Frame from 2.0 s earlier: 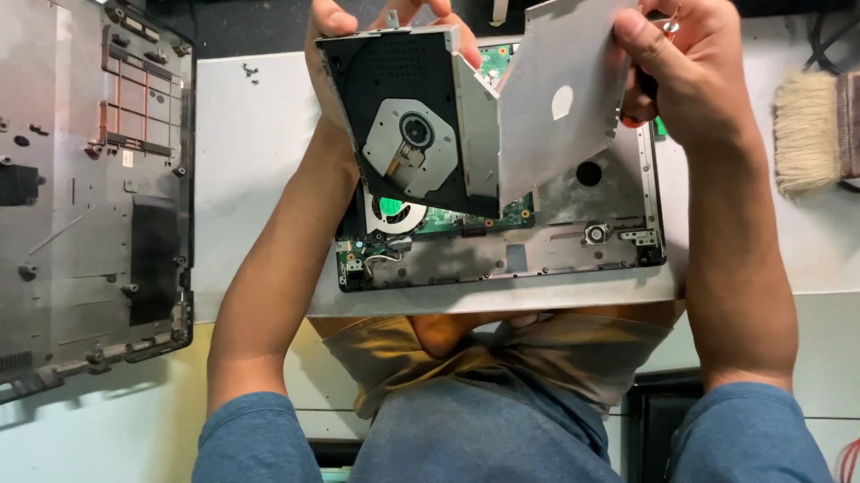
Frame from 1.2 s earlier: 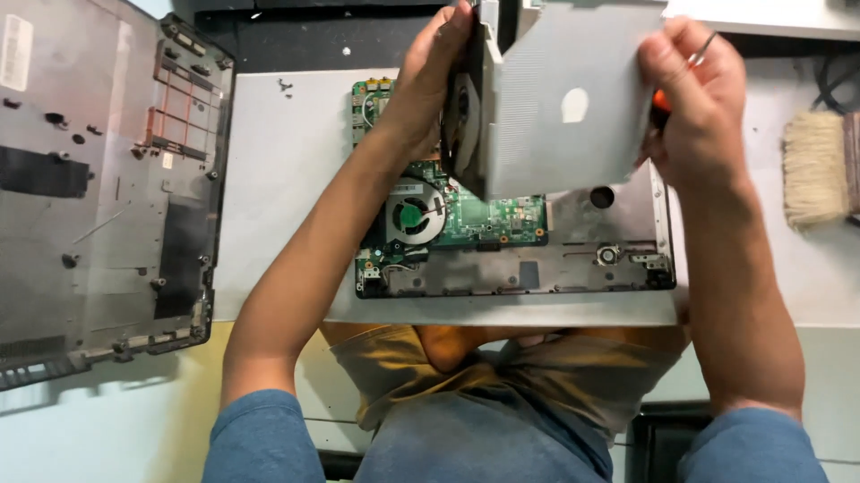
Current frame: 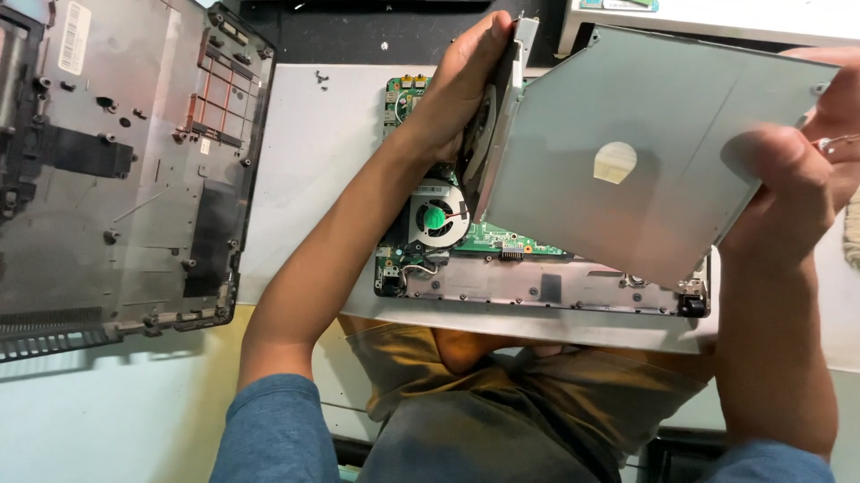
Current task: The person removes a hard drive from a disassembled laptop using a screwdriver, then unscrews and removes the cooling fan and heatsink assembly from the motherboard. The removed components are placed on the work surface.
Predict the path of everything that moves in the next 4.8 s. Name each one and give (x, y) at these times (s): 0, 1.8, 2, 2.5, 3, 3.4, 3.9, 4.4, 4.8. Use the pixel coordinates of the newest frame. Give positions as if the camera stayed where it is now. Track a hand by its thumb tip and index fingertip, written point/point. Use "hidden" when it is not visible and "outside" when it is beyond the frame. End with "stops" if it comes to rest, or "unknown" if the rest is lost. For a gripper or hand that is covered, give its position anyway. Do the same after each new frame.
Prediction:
silver optical disc drive with metal cover: (564, 141) (605, 80) (596, 73) (540, 81) (564, 64) (550, 64) (594, 49) (565, 59) (568, 60)
orange and black screwdriver: (826, 145) (804, 106) (784, 110) (677, 126) (706, 118) (728, 109) (757, 98) (728, 105) (705, 110)
left hand: (508, 15)/(509, 53) (499, 16)/outside (431, 11)/outside (459, 16)/(510, 13) (443, 11)/(482, 10) (469, 4)/outside (437, 2)/outside (465, 1)/outside outside/(524, 3)
right hand: (766, 146)/(792, 70) (820, 37)/outside (801, 26)/(835, 55) (632, 103)/(625, 59) (666, 71)/(668, 92) (608, 96)/(619, 64) (778, 25)/(784, 55) (606, 90)/(623, 60) (649, 101)/(664, 15)

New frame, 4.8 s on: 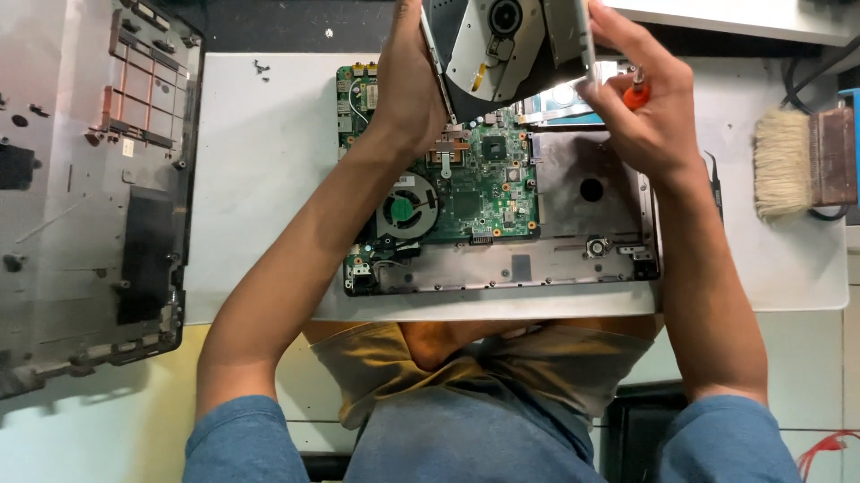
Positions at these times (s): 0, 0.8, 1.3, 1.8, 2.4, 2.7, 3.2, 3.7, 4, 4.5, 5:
silver optical disc drive with metal cover: (511, 51) (544, 56) (563, 69) (587, 41) (564, 49) (563, 62) (574, 69) (594, 72) (603, 76) (599, 71) (577, 64)
orange and black screwdriver: (636, 95) (663, 104) (690, 116) (689, 83) (667, 84) (651, 98) (644, 100) (683, 80) (691, 81) (694, 79) (687, 97)
left hand: outside (526, 57)/(517, 22) (522, 96)/(537, 36) (528, 84)/(534, 40) (494, 26)/(496, 47) (489, 37)/(519, 24) (521, 68)/(532, 1) (534, 82)/(543, 4) (537, 86)/(545, 9) (538, 81)/(542, 29) (503, 34)/(527, 22)
right hand: (587, 89)/(594, 8) (592, 82)/(629, 61) (629, 76)/(645, 73) (625, 55)/(651, 50) (620, 46)/(628, 45) (629, 42)/(617, 47) (621, 54)/(595, 59) (629, 55)/(642, 48) (637, 52)/(646, 42) (637, 50)/(653, 40) (675, 56)/outside

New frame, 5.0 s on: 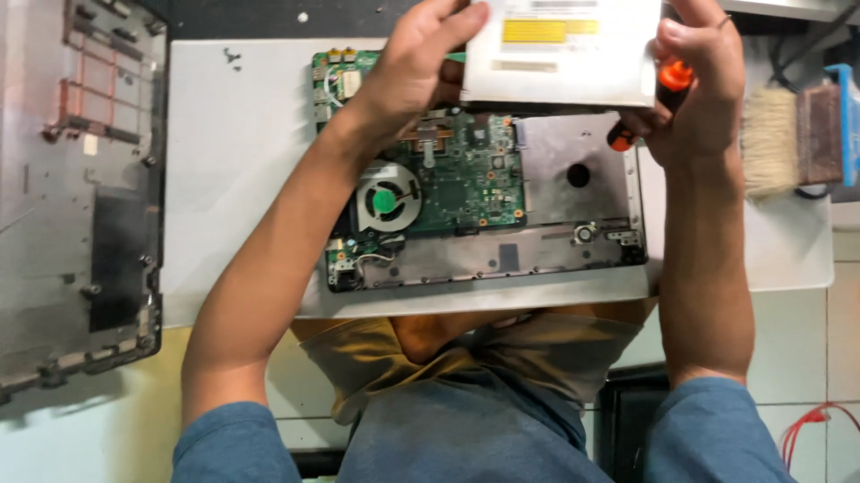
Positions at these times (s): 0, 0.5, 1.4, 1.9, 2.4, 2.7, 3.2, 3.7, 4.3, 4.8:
silver optical disc drive with metal cover: (559, 46) (517, 42) (500, 112) (495, 115) (513, 108) (569, 63) (541, 86) (509, 34) (539, 17) (541, 84)
orange and black screwdriver: (672, 78) (649, 87) (626, 127) (613, 150) (646, 111) (692, 97) (658, 95) (602, 118) (621, 119) (633, 133)
left hand: (481, 16)/(507, 3) (468, 18)/(494, 39) (492, 94)/(480, 130) (489, 102)/(487, 134) (489, 121)/(496, 143) (502, 69)/outside (522, 51)/(474, 74) outside/(443, 4) (491, 37)/outside (514, 83)/(530, 54)
right hand: (659, 35)/outside (600, 64)/outside (576, 91)/(582, 71) (541, 103)/(570, 95) (586, 82)/(587, 62) (653, 38)/(644, 54) (621, 42)/(607, 84) (545, 104)/(570, 126) (579, 80)/(590, 78) (557, 102)/(571, 69)

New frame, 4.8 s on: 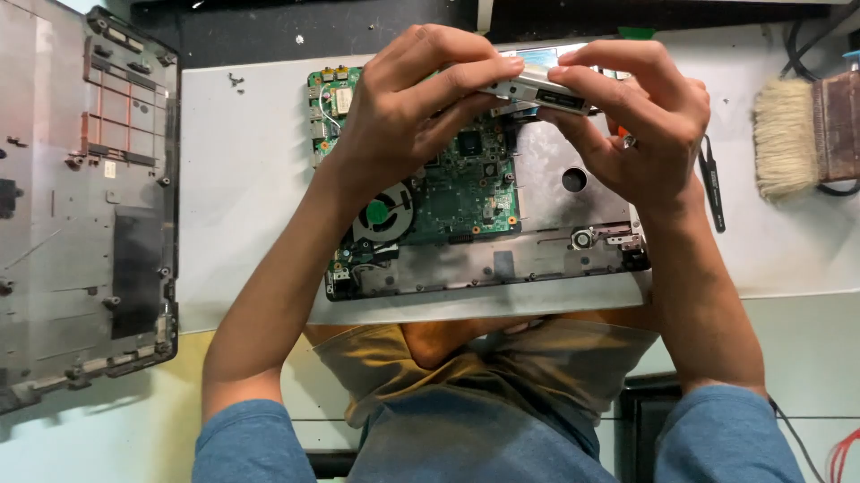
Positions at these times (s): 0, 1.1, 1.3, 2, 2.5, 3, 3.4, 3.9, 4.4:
silver optical disc drive with metal cover: (527, 91) (519, 75) (531, 87) (517, 96) (531, 91) (537, 102) (536, 102) (530, 109) (532, 111)
orange and black screwdriver: (626, 136) (639, 120) (640, 117) (628, 129) (626, 118) (630, 132) (628, 120) (631, 110) (636, 135)
left hand: (499, 91)/(511, 62) (480, 78)/(478, 47) (504, 104)/(510, 67) (518, 119)/(523, 66) (516, 117)/(517, 67) (522, 119)/(521, 78) (513, 120)/(514, 85) (509, 122)/(508, 98) (519, 125)/(516, 97)
right hand: (546, 108)/(558, 74) (554, 113)/(569, 77) (555, 104)/(565, 70) (536, 119)/(559, 81) (567, 103)/(561, 58) (599, 86)/(574, 84) (587, 85)/(555, 87) (578, 99)/(550, 96) (555, 132)/(565, 100)

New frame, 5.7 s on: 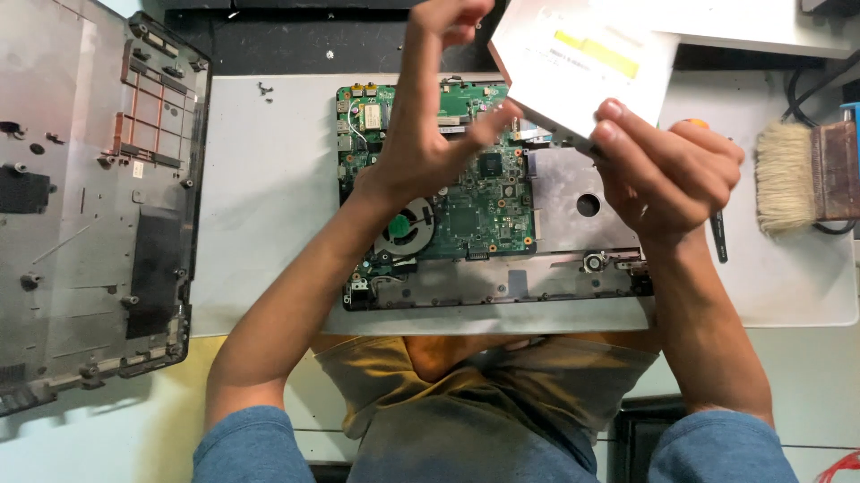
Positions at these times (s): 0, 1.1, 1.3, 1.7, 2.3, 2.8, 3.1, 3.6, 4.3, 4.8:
silver optical disc drive with metal cover: (585, 64) (527, 122) (522, 136) (527, 140) (520, 144) (504, 135) (510, 134) (498, 114) (577, 60) (559, 79)
orange and black screwdriver: (695, 126) (639, 171) (630, 167) (638, 170) (628, 174) (617, 161) (632, 157) (610, 159) (647, 130) (628, 147)
left hand: (511, 114)/(484, 21) (516, 147)/(519, 96) (524, 160)/(531, 122) (534, 168)/(539, 133) (513, 157)/(521, 124) (495, 106)/(496, 92) (502, 94)/(503, 89) (479, 68)/(483, 71) (479, 61)/(492, 53) (556, 189)/(492, 1)
right hand: (600, 141)/(596, 132) (562, 152)/(585, 123) (555, 156)/(571, 130) (562, 164)/(577, 139) (564, 162)/(576, 144) (560, 152)/(556, 132) (572, 131)/(564, 138) (555, 145)/(564, 165) (649, 60)/(602, 78) (611, 81)/(576, 34)

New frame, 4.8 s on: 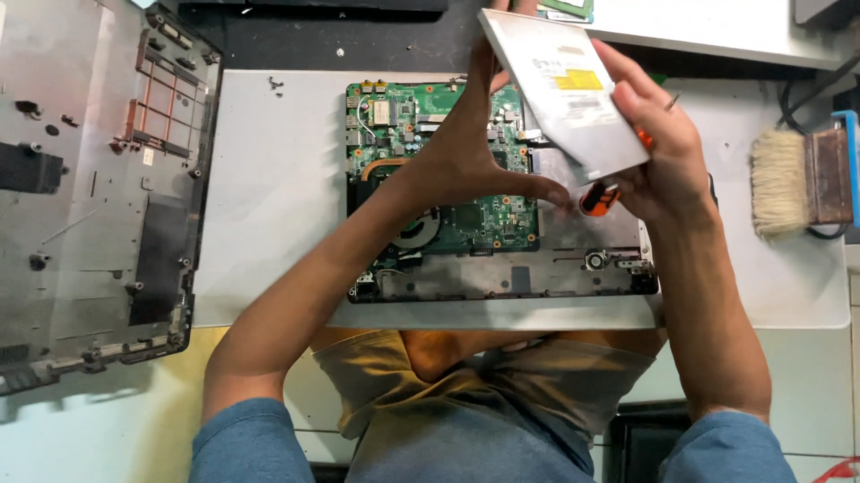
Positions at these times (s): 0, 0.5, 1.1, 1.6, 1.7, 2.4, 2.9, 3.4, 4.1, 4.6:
silver optical disc drive with metal cover: (564, 91) (532, 94) (538, 105) (543, 112) (544, 116) (491, 103) (507, 126) (519, 137) (547, 144) (557, 115)
orange and black screwdriver: (629, 158) (607, 173) (646, 152) (637, 152) (639, 152) (598, 177) (580, 206) (581, 165) (584, 160) (603, 192)
left hand: (559, 197)/(501, 15) (553, 200)/(512, 15) (545, 193)/(514, 25) (550, 201)/(528, 34) (542, 198)/(531, 35) (463, 125)/(514, 44) (487, 106)/(532, 104) (500, 82)/(557, 101) (552, 174)/(531, 49) (495, 134)/(528, 95)
right hand: (614, 94)/(581, 49) (580, 123)/(543, 81) (605, 116)/(580, 107) (579, 129)/(581, 102) (575, 121)/(581, 106) (521, 199)/(542, 113) (502, 215)/(514, 146) (510, 238)/(559, 78) (566, 170)/(543, 70) (648, 150)/(652, 110)

